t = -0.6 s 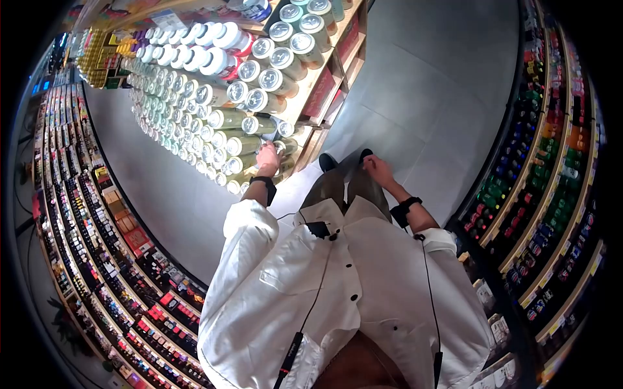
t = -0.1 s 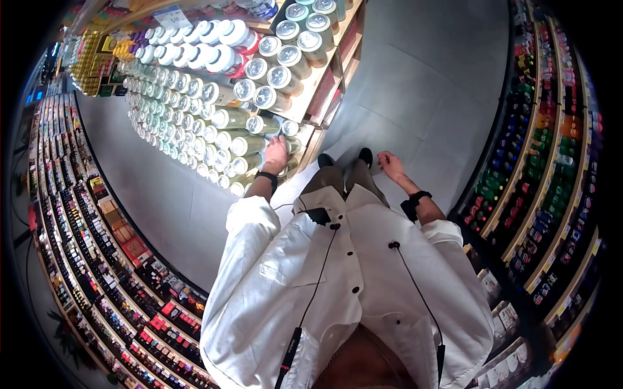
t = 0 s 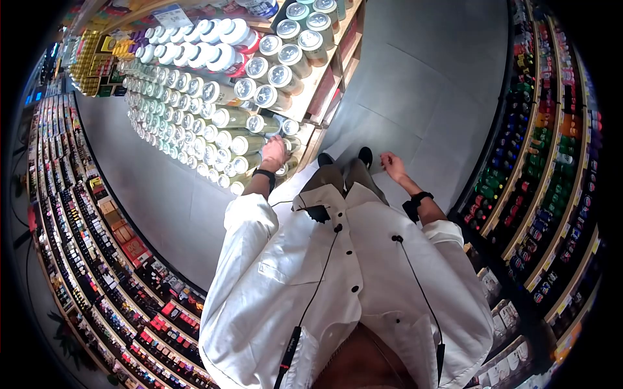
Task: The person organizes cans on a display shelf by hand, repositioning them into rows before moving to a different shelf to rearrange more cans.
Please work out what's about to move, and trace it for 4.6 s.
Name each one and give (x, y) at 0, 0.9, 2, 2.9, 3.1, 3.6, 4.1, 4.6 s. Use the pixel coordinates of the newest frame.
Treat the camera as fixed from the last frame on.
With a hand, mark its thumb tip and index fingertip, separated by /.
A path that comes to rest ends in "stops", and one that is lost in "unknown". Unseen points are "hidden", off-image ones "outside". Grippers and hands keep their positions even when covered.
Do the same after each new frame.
pale green drink can with silver lid: (285, 146) (288, 152) (288, 149) (289, 140) (290, 139) (292, 140) (292, 139) (281, 160)
left hand: (287, 149)/(278, 136) (294, 152)/(280, 148) (294, 152)/(278, 141) (299, 125)/(281, 118) (299, 128)/(282, 116) (301, 134)/(287, 121) (299, 135)/(284, 127) (333, 139)/(325, 115)
right hand: (383, 154)/(381, 154) (354, 148)/(353, 149) (387, 175)/(385, 177) (395, 175)/(392, 177) (397, 180)/(393, 182) (392, 170)/(389, 172) (392, 173)/(389, 175) (347, 134)/(334, 142)

